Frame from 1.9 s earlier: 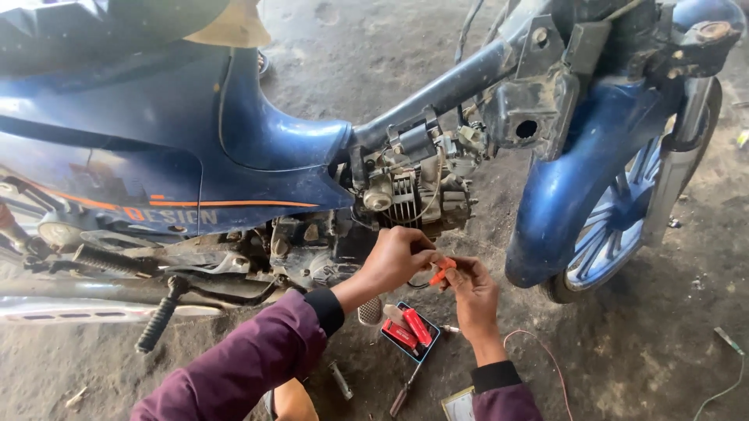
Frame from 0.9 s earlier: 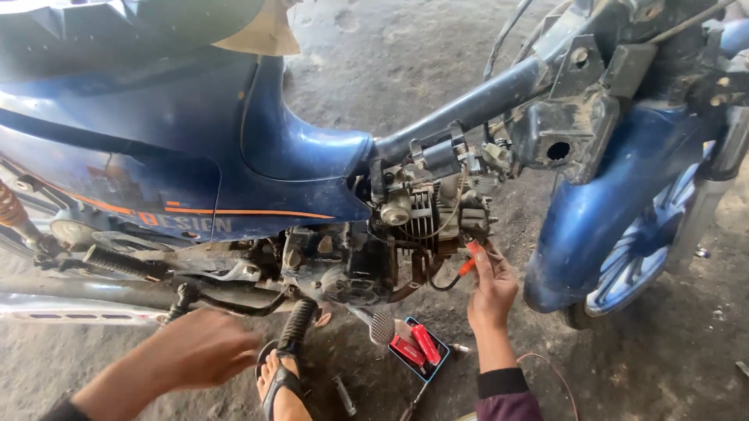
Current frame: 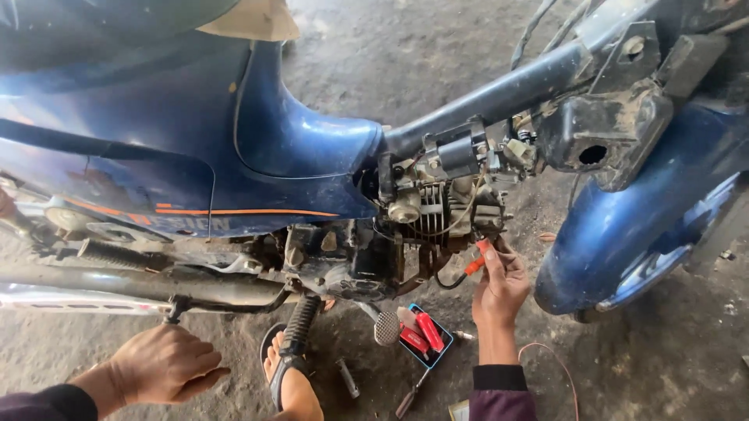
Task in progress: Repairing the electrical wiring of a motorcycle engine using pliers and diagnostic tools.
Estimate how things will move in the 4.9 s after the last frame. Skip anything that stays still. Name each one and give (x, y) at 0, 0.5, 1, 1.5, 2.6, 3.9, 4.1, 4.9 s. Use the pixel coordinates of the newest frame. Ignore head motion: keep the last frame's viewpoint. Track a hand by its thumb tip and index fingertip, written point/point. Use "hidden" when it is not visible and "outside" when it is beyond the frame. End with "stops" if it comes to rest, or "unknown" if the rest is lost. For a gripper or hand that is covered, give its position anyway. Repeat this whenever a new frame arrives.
orange spark plug cap with black lead: (477, 258) (477, 254) (482, 261) (469, 307) (471, 316) (474, 321) stops
kick-start lever with ribbed rubber grip: (174, 315) (296, 328) (250, 326) (175, 322) stops
spark plug: (477, 237) (477, 233) (481, 240) hidden (452, 298) (469, 245) stops
left hand: (227, 373)/(201, 372) (313, 351)/(281, 332) (223, 357)/(226, 372) (451, 306)/(472, 279) (438, 293)/(424, 290) (442, 340)/(425, 324) stops
right hand: (489, 251)/(493, 251) (487, 249)/(493, 247) (492, 255)/(497, 249) (470, 310)/(469, 289) (469, 304)/(457, 306) (471, 243)/(475, 246) (469, 245)/(474, 246) (463, 242)/(473, 241)

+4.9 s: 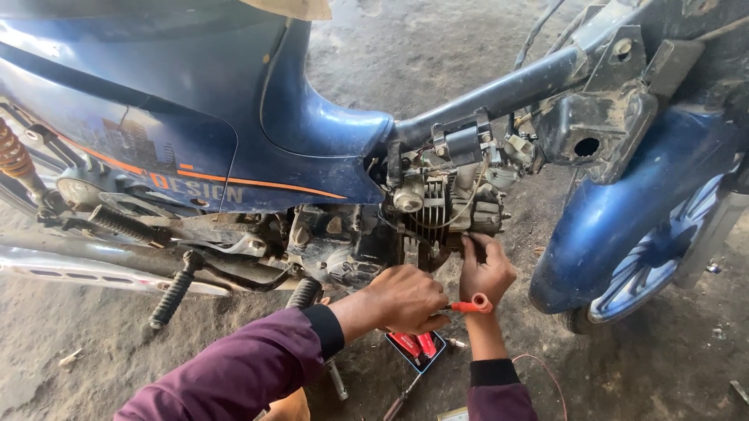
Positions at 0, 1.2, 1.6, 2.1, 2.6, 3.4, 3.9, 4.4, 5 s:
metal tube socket wrench: (336, 380) (336, 380) (336, 380) (335, 376) (377, 338) (477, 248) stops
left hand: (441, 323)/(427, 309) (443, 321)/(429, 309) (445, 320)/(430, 309) (447, 319)/(430, 307) (449, 333)/(414, 317) (442, 332)/(422, 321) stops
right hand: (463, 234)/(472, 234) (466, 238)/(476, 251) (468, 246)/(476, 271) (336, 397)/(351, 372) (452, 335)/(450, 335) (489, 251)/(477, 269) (475, 256)/(481, 251) (475, 253)/(483, 244) (488, 250)/(474, 270)

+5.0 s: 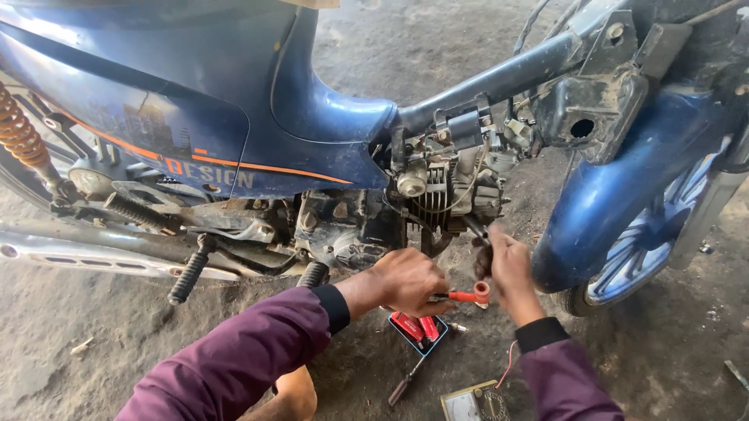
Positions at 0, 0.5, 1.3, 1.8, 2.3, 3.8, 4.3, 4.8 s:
screwdriver with dark brown handle: (408, 379) (408, 379) (408, 379) (408, 379) (408, 379) (409, 384) (488, 278) (495, 253)
right hand: (488, 231)/(475, 252) (476, 231)/(479, 239) (457, 235)/(483, 224) (495, 225)/(469, 248) (479, 231)/(471, 252) (422, 361)/(417, 374) (482, 292)/(481, 282) (493, 257)/(486, 253)

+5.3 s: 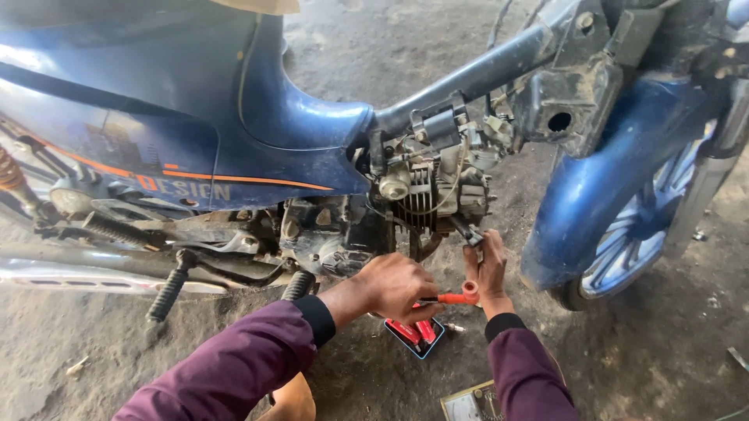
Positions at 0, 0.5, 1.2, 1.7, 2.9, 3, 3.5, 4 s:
orange spark plug cap with black lead: (461, 296) (461, 296) (461, 295) (469, 276) (453, 233) (453, 232) (448, 234) (448, 237)
metal tube socket wrench: (467, 229) (466, 226) (468, 224) (483, 289) (458, 318) stops
screwdriver with dark brown handle: (479, 247) (475, 239) (483, 237) hidden (470, 334) stops
left hand: (437, 312)/(419, 302) (439, 311)/(420, 302) (440, 310)/(418, 302) (437, 295)/(422, 292) (421, 276)/(420, 277) (421, 276)/(420, 277) (439, 280)/(431, 267) (440, 290)/(432, 289)
right hand: (467, 246)/(473, 249) (471, 237)/(462, 247) (472, 227)/(471, 226) (473, 283)/(475, 289) (457, 223)/(465, 230) (459, 220)/(466, 228) (455, 216)/(466, 225) (452, 219)/(464, 229)

